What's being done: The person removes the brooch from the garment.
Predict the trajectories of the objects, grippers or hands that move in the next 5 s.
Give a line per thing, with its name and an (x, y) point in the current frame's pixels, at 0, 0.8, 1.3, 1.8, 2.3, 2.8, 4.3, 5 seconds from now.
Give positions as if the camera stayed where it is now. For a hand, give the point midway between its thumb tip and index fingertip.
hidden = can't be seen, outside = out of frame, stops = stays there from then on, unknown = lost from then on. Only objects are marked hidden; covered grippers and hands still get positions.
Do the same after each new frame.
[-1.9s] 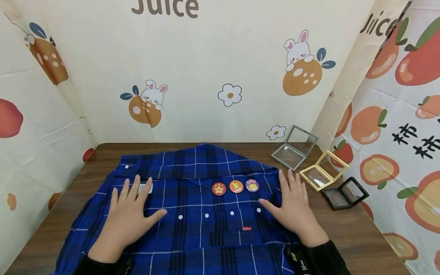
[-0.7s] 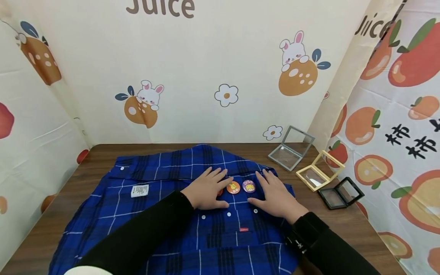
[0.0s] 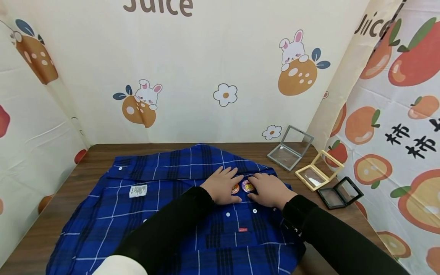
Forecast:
purple round pin badge: (248, 186) (247, 185) (247, 182) (248, 180) (247, 177) (245, 177) (243, 180) (243, 180)
right hand: (248, 189) (248, 188) (249, 185) (252, 181) (251, 178) (250, 178) (245, 190) (244, 193)

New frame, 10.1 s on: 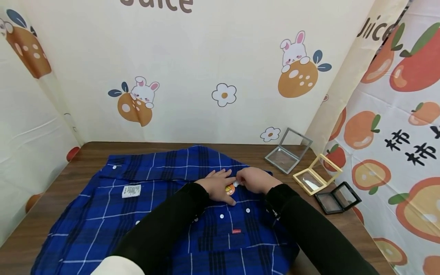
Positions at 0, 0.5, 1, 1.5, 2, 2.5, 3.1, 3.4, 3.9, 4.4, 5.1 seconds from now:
purple round pin badge: (236, 183) (236, 183) (236, 183) (236, 183) (237, 182) (239, 181) (241, 181) (240, 181) (237, 180) (235, 175) (217, 173)

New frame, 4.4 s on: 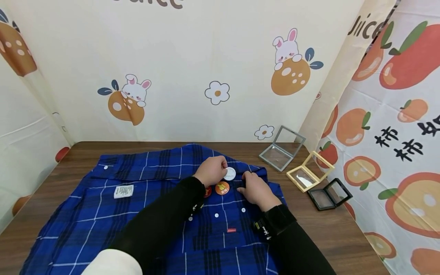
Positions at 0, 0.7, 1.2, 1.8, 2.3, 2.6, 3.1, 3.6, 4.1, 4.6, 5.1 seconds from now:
purple round pin badge: (229, 173) (211, 172) (203, 167) (207, 173) (208, 175) (208, 176) (209, 176) (208, 176) (207, 176) (208, 181) (209, 185)
left hand: (225, 172) (204, 174) (196, 172) (201, 179) (202, 180) (202, 181) (203, 181) (202, 181) (200, 177) (203, 182) (204, 183)
right hand: (241, 186) (236, 187) (208, 172) (207, 172) (208, 175) (207, 175) (208, 174) (209, 175) (207, 175) (207, 180) (207, 184)

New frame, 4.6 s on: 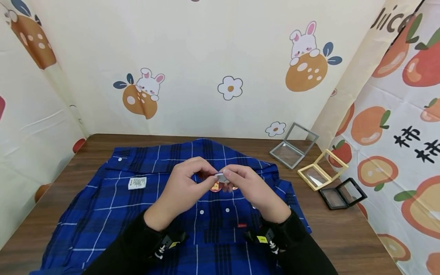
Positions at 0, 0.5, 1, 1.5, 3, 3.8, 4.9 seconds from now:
purple round pin badge: (222, 177) (222, 181) (224, 191) (248, 187) (284, 152) stops
left hand: (218, 178) (219, 179) (218, 182) (201, 180) (201, 191) stops
right hand: (221, 176) (221, 180) (222, 193) (248, 191) (287, 156) (287, 158) (246, 172)

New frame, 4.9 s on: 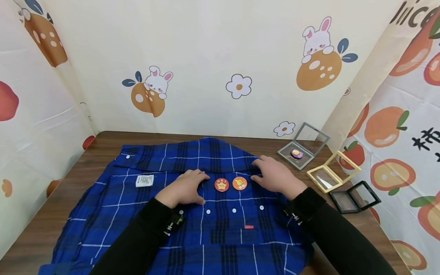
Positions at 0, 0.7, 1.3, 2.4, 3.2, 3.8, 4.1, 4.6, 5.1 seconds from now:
orange round pin badge: (239, 183) (239, 183) (239, 183) (238, 178) (237, 173) stops
left hand: (208, 191) (220, 187) (225, 189) (224, 189) (224, 188) (223, 188) (224, 187) (235, 180) (235, 185)
right hand: (253, 173) (241, 185) (239, 187) (239, 180) (237, 173) (235, 170) (235, 172) (237, 170) (238, 171)

